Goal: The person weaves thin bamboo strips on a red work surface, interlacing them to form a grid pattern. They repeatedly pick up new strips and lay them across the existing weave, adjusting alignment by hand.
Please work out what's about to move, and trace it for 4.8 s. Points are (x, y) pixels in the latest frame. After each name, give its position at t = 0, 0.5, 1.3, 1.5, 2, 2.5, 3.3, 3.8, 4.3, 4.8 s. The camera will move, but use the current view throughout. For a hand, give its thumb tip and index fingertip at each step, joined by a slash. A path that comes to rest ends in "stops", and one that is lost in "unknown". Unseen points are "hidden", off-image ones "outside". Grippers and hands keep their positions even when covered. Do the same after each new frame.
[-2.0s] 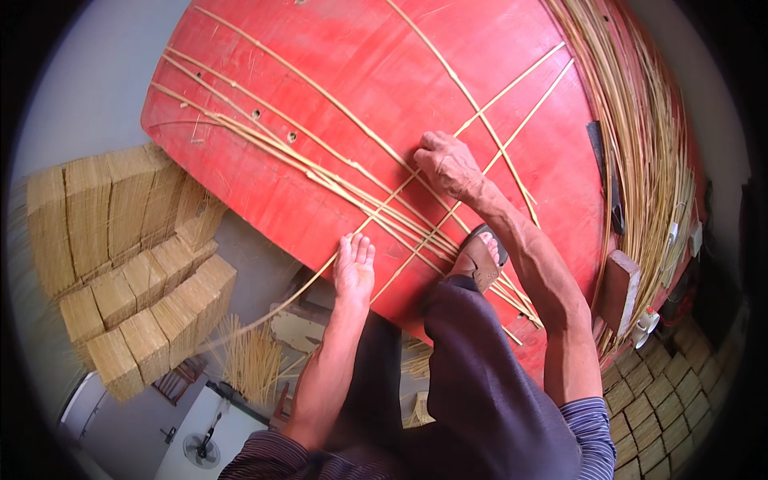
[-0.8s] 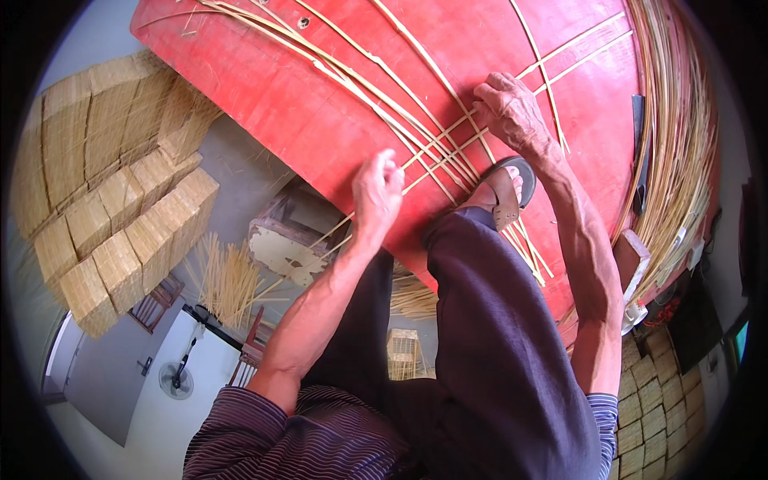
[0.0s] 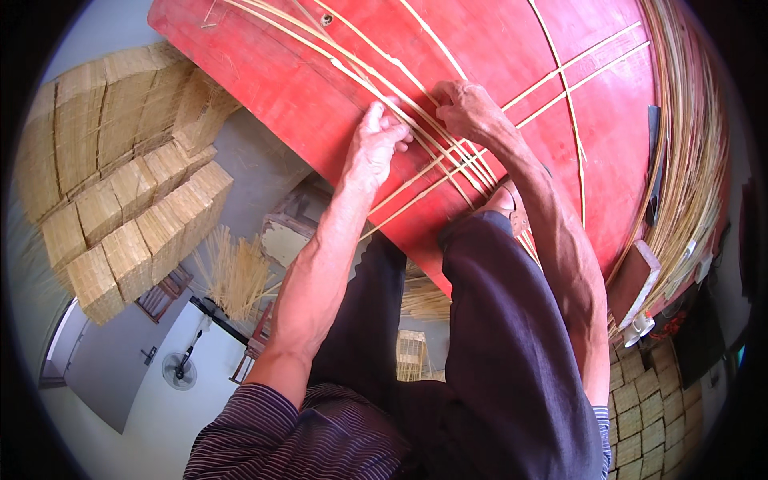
thin bamboo cross strip: (562, 72) (562, 72) (562, 72) (562, 72) outside (649, 187) (484, 30) (414, 35) (417, 39) (450, 87)
long bamboo strip: (406, 72) (406, 72) (382, 51) (389, 52) (357, 41) (340, 31) (358, 31) (403, 42) stops
long bamboo strip: hidden hidden (351, 77) (354, 76) (340, 70) (334, 64) (333, 62) hidden hidden hidden
long bamboo strip: (386, 104) (365, 99) (361, 70) (370, 55) (330, 42) (297, 26) (338, 38) hidden hidden hidden
left hand: (407, 125)/(401, 105) (381, 103)/(390, 102) (378, 88)/(389, 72) (379, 83)/(391, 53) (364, 84)/(382, 58) (336, 63)/(352, 33) (328, 94)/(341, 56) (333, 104)/(337, 101) (331, 87)/(330, 89) (371, 138)/(373, 143)
right hand: (446, 111)/(439, 106) (437, 118)/(441, 120) (431, 114)/(434, 118) (450, 109)/(456, 105) (574, 141)/(576, 140) (662, 108)/(653, 113) (439, 59)/(436, 53) (466, 31)/(460, 31) (467, 29)/(466, 31) (489, 59)/(491, 59)

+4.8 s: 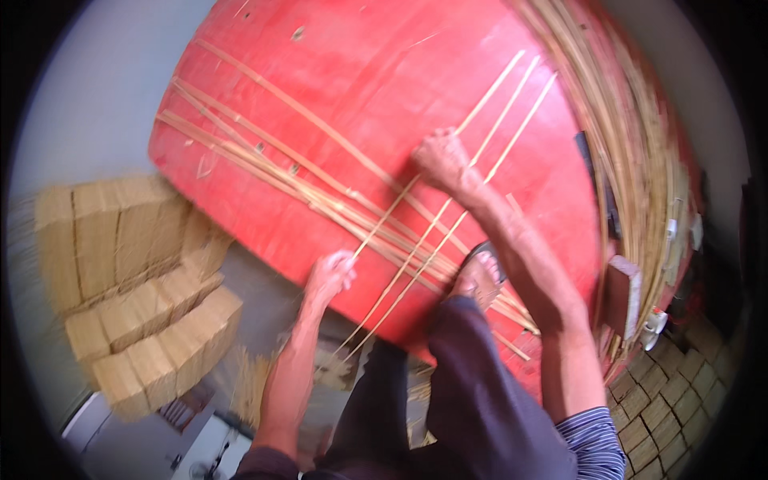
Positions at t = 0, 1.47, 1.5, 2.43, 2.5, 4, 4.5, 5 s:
thin bamboo cross strip: (394, 206) (383, 212) (382, 214) (393, 233) (393, 234) stops
left hand: (347, 260)/(351, 263) (358, 256)/(354, 242) (359, 256)/(355, 243) (377, 270)/(376, 256) (378, 270)/(377, 256) (368, 230)/(367, 225) (371, 225)/(368, 219) (368, 242)/(374, 235)
right hand: (422, 166)/(424, 165) (410, 179)/(414, 177) (409, 180)/(412, 178) (423, 192)/(425, 188) (423, 191)/(425, 188) (513, 281)/(511, 291) (510, 290)/(508, 296) (451, 298)/(449, 290)

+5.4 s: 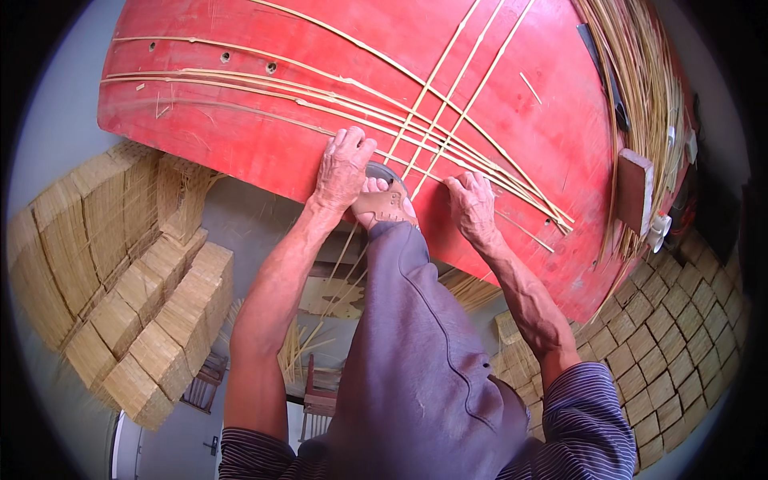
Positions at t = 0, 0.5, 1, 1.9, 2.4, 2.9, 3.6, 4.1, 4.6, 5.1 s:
long bamboo strip: (384, 59) (384, 59) (384, 59) (384, 59) (408, 73) (418, 70) (428, 60) stops
long bamboo strip: (362, 86) (362, 86) (362, 86) (362, 86) (362, 86) (362, 86) (407, 105) (413, 92) stops
long bamboo strip: (342, 115) (342, 115) (342, 114) (340, 119) (395, 131) stops
long bamboo strip: (326, 132) (329, 135) (371, 152) stops
left hand: (370, 159)/(370, 148) (368, 158)/(368, 151) (369, 144)/(376, 132) (369, 145)/(377, 134) (392, 80)/(399, 64) (401, 67)/(399, 59) (388, 103)/(387, 94) (397, 91)/(397, 81) stops
right hand: (454, 190)/(450, 183) (451, 194)/(447, 187) (459, 175)/(460, 163) (455, 178)/(456, 174) (491, 146)/(499, 139) (501, 131)/(506, 132) (473, 151)/(480, 147) (482, 137)/(486, 137) stops

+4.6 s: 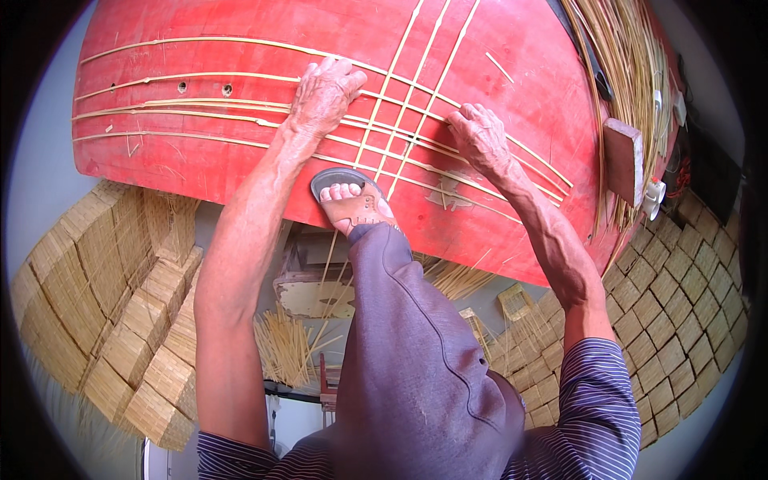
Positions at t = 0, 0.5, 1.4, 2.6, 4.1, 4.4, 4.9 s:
long bamboo strip: (368, 94) (368, 90) (307, 71) stops
long bamboo strip: (356, 119) (356, 119) (364, 121) (379, 114) (294, 90) stops
long bamboo strip: (353, 124) (353, 124) (353, 124) (374, 129) (286, 109) stops
left hand: (358, 90)/(353, 85) (357, 85)/(353, 79) (353, 112)/(351, 100) (356, 128)/(355, 119) (322, 137)/(323, 125) (327, 123)/(330, 114) (341, 146)/(334, 133)
right hand: (453, 127)/(455, 121) (454, 121)/(456, 120) (437, 141)/(446, 131) (431, 142)/(442, 130) (455, 173)/(456, 174) (404, 110)/(408, 114) (484, 162)/(492, 169)

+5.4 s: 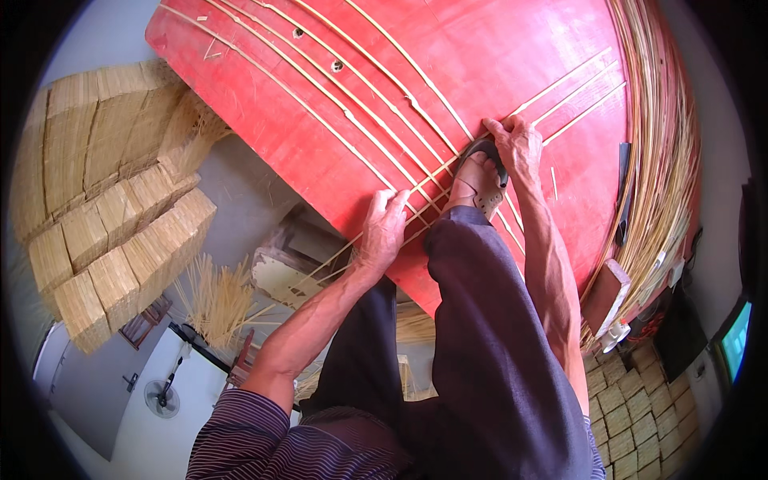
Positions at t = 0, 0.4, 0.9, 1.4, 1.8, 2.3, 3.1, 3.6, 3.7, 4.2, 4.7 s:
thin bamboo cross strip: (444, 167) (441, 169) (488, 136) stops
thin bamboo cross strip: hidden hidden hidden hidden hidden hidden hidden (618, 193) (619, 191) (520, 79) (469, 85)
long bamboo strip: (426, 79) (426, 79) (426, 79) (426, 79) (426, 79) (417, 76) (436, 95) (446, 94) (445, 93) (430, 85) (420, 76)
long bamboo strip: (395, 110) (395, 110) (395, 110) (395, 110) (395, 110) (382, 106) (405, 115) (416, 117) (415, 117) (403, 109) (394, 106)
long bamboo strip: (361, 128) (361, 128) (361, 128) (305, 83) (292, 89) (385, 130) (404, 131) (419, 132) (417, 131) (398, 115) (385, 111)
left hand: (402, 213)/(406, 190) (401, 208)/(407, 191) (364, 149)/(354, 141) (344, 122)/(353, 128) (332, 103)/(370, 110) (318, 84)/(363, 75) (335, 48)/(380, 47) (341, 46)/(387, 46) (340, 47)/(386, 46) (339, 48)/(383, 50) (345, 57)/(353, 49)
right hand: (490, 120)/(502, 132) (490, 124)/(502, 132) (464, 127)/(473, 129) (428, 144)/(431, 140) (432, 146)/(428, 144) (440, 122)/(443, 114) (508, 136)/(520, 128) (614, 205)/(613, 209) (617, 204)/(615, 208) (511, 102)/(512, 88) (486, 98)/(498, 97)

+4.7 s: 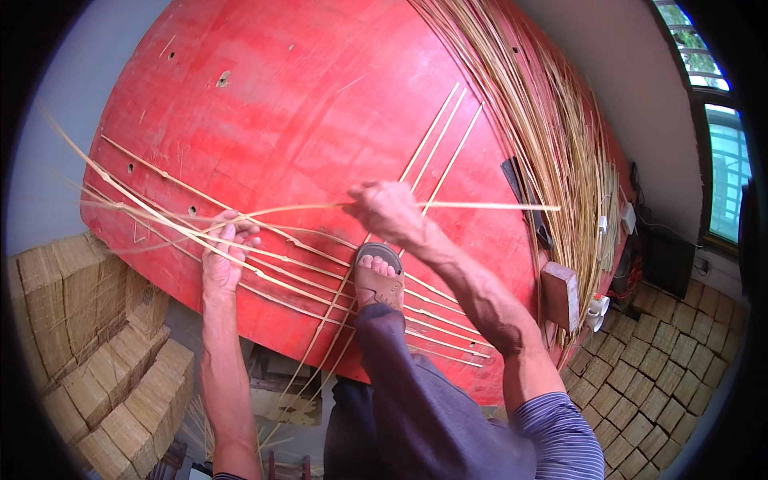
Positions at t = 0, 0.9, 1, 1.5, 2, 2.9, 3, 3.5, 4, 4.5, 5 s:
thin bamboo cross strip: (330, 205) (298, 215) (295, 217) (300, 227) (300, 232) (326, 229) (324, 230) (326, 230) (307, 260) (328, 272) (327, 275)
long bamboo strip: (282, 227) (272, 207) stops
long bamboo strip: (276, 257) (256, 245) stops
long bamboo strip: (263, 276) (244, 274) stops
left hand: (229, 224)/(234, 213) (218, 287)/(220, 281) (224, 293)/(227, 289) (246, 316)/(249, 309) (243, 312)/(248, 305) (263, 325)/(268, 315) (261, 328)/(266, 318) (263, 330)/(267, 321) (284, 314)/(275, 304) (313, 324)/(305, 312) (310, 317)/(304, 308)
right hand: (348, 209)/(358, 202) (365, 150)/(372, 137) (363, 150)/(371, 137) (366, 152)/(376, 139) (368, 152)/(378, 138) (365, 162)/(374, 149) (362, 166)/(371, 153) (362, 168)/(372, 155) (340, 213)/(341, 208) (358, 223)/(356, 217) (360, 222)/(357, 214)

